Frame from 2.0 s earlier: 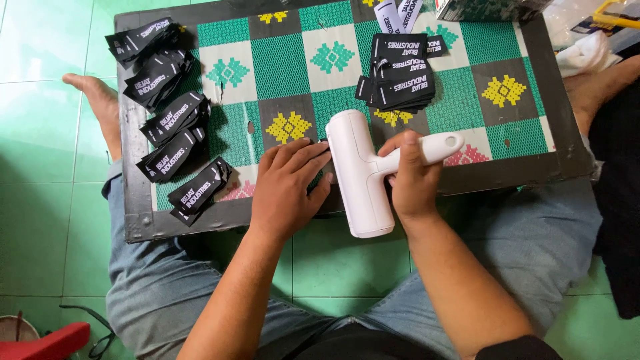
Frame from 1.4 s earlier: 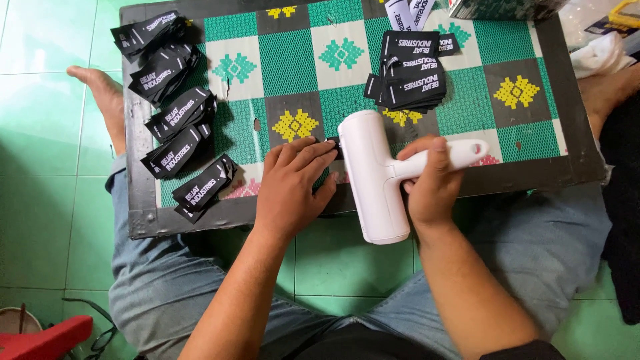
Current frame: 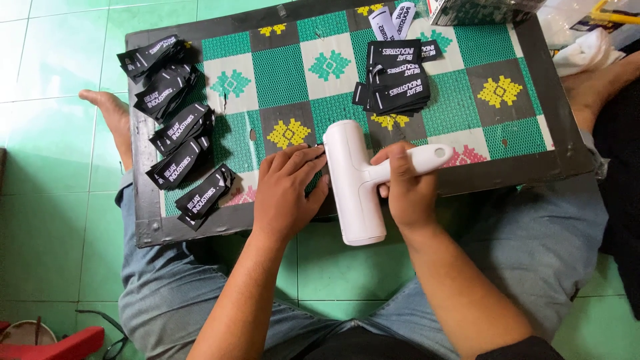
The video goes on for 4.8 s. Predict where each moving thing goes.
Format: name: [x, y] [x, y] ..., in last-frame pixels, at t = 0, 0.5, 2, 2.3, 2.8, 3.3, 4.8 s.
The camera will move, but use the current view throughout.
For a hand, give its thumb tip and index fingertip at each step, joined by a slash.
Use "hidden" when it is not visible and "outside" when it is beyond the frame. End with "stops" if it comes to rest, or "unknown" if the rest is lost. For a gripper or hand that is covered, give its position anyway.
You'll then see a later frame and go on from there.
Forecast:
white lint roller: [361, 179] [382, 172] [361, 178] [384, 170] [390, 165] [390, 160] [373, 173]
black fabric label with white lettering: [319, 151] [329, 151] [320, 151] [331, 151] [328, 144] [332, 152] hidden
left hand: [326, 176]/[326, 160] [325, 175]/[327, 159] [325, 176]/[325, 162] [324, 175]/[325, 160] [324, 175]/[324, 159] [328, 164]/[327, 136] [340, 182]/[336, 150]
right hand: [397, 145]/[374, 164] [436, 141]/[403, 154] [395, 147]/[373, 166] [431, 140]/[402, 156] [439, 133]/[410, 149] [453, 134]/[411, 145] [427, 142]/[391, 157]

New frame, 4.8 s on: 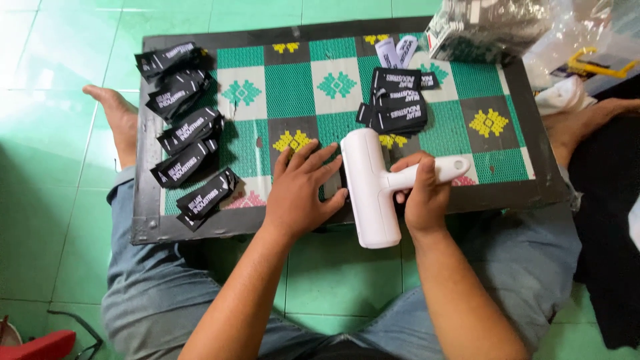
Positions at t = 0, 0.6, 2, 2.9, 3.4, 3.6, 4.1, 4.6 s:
white lint roller: [377, 185] [376, 181] [400, 172] [387, 178] [379, 182] [400, 177] [414, 169] [410, 169]
black fabric label with white lettering: hidden hidden [348, 172] [339, 162] [335, 161] [342, 163] [350, 219] [344, 173]
left hand: [344, 191]/[342, 161] [345, 188]/[342, 159] [337, 181]/[341, 169] [337, 181]/[337, 169] [334, 179]/[335, 167] [336, 182]/[334, 170] [334, 222]/[342, 215] [321, 179]/[335, 170]
right hand: [430, 159]/[394, 171] [422, 154]/[392, 166] [475, 153]/[422, 160] [423, 144]/[402, 156] [417, 147]/[394, 162] [446, 142]/[417, 156] [483, 143]/[441, 156] [480, 142]/[433, 153]

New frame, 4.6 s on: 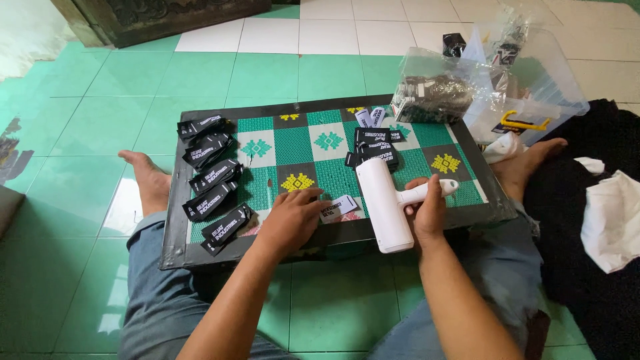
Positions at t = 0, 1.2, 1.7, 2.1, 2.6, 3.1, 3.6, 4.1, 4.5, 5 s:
white lint roller: [389, 203] [356, 207] [348, 208] [350, 209] [350, 205] [350, 207] [350, 206] [350, 207] [353, 203] [357, 202]
left hand: [316, 215]/[327, 207] [328, 213]/[324, 193] [326, 212]/[323, 194] [324, 211]/[322, 190] [324, 209]/[322, 187] [324, 211]/[321, 187] [327, 214]/[321, 187] stops
right hand: [437, 177]/[405, 189] [394, 179]/[371, 191] [380, 177]/[359, 192] [378, 179]/[362, 193] [377, 177]/[361, 192] [375, 179]/[361, 194] [380, 178]/[362, 194] [382, 180]/[364, 195] [387, 180]/[371, 193] [393, 177]/[375, 188]

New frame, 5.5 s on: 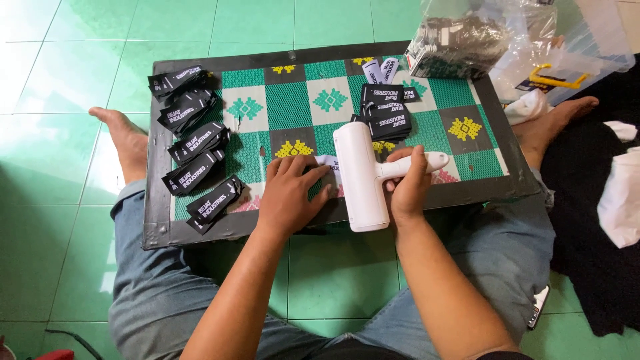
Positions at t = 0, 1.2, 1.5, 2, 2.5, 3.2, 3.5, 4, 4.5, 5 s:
white lint roller: [366, 174] [366, 186] [353, 194] [359, 186] [375, 183] [366, 184] [347, 189] [365, 183] [381, 178] [369, 181]
black fabric label with white lettering: [326, 164] [321, 171] [313, 171] [317, 172] [324, 170] [320, 171] [310, 169] [319, 170] [308, 163] [315, 170]
left hand: [328, 187]/[325, 170] [322, 181]/[319, 178] [320, 178]/[316, 182] [318, 177]/[315, 182] [316, 175]/[315, 179] [313, 176]/[312, 181] [312, 177]/[311, 181] [313, 177]/[312, 178] [321, 179]/[317, 179] [322, 180]/[309, 149]
right hand: [421, 147]/[389, 159] [403, 150]/[379, 167] [384, 157]/[365, 174] [392, 150]/[370, 167] [404, 147]/[386, 166] [393, 146]/[375, 167] [372, 152]/[358, 170] [393, 145]/[376, 165] [421, 141]/[396, 159] [413, 146]/[385, 161]

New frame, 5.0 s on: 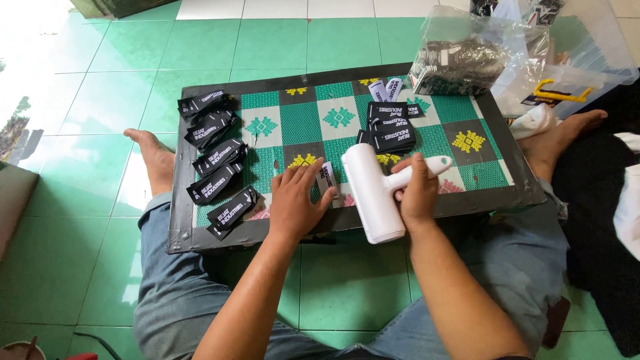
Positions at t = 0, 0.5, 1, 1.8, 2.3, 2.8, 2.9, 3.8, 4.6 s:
white lint roller: [378, 190] [351, 182] [360, 176] [355, 181] [371, 170] [369, 169] [369, 170] [361, 178] [355, 182]
black fabric label with white lettering: [327, 180] [322, 178] [329, 178] [326, 180] [337, 217] [326, 183] stops
left hand: [333, 189]/[321, 161] [324, 191]/[317, 159] [328, 195]/[316, 159] [328, 196]/[317, 162] [338, 242]/[335, 208] [305, 182]/[296, 157] [313, 192]/[318, 173] [326, 187]/[317, 165] [325, 189]/[318, 168]
right hand: [420, 156]/[394, 171] [375, 147]/[361, 164] [396, 146]/[375, 161] [381, 146]/[368, 164] [419, 146]/[393, 158] [420, 144]/[391, 155] [418, 143]/[388, 155] [401, 147]/[375, 164] [384, 146]/[366, 165]

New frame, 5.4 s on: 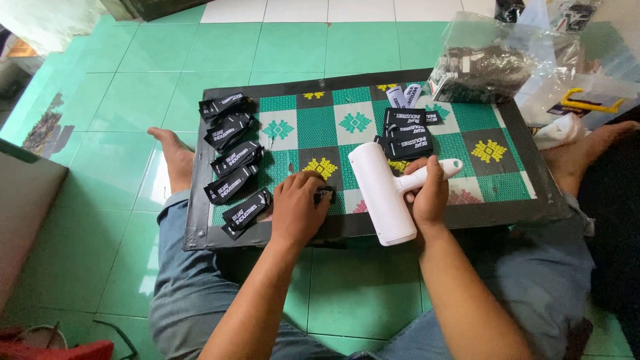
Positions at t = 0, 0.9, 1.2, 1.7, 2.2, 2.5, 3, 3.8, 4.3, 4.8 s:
white lint roller: [387, 190] [381, 195] [378, 195] [377, 196] [376, 194] [375, 195] [376, 194] [436, 179] [441, 179] [443, 183]
black fabric label with white lettering: [323, 195] [286, 185] [264, 195] [248, 203] [242, 203] [242, 206] [251, 206] [242, 210] stops
black fabric label with white lettering: hidden hidden hidden hidden [404, 145] [404, 145] [404, 145] [406, 142] [408, 132] [367, 169]
left hand: [327, 196]/[322, 188] [297, 181]/[293, 179] [261, 171]/[257, 168] [241, 193]/[243, 179] [220, 197]/[218, 186] [226, 211]/[221, 198] [259, 213]/[255, 204] [393, 157]/[396, 147] [398, 143]/[398, 133] [361, 177]/[341, 151]
right hand: [436, 159]/[406, 173] [429, 161]/[400, 178] [424, 161]/[397, 178] [423, 162]/[396, 179] [420, 160]/[394, 177] [420, 161]/[393, 177] [421, 160]/[394, 176] [500, 164]/[464, 169] [508, 164]/[469, 169] [508, 168]/[470, 173]

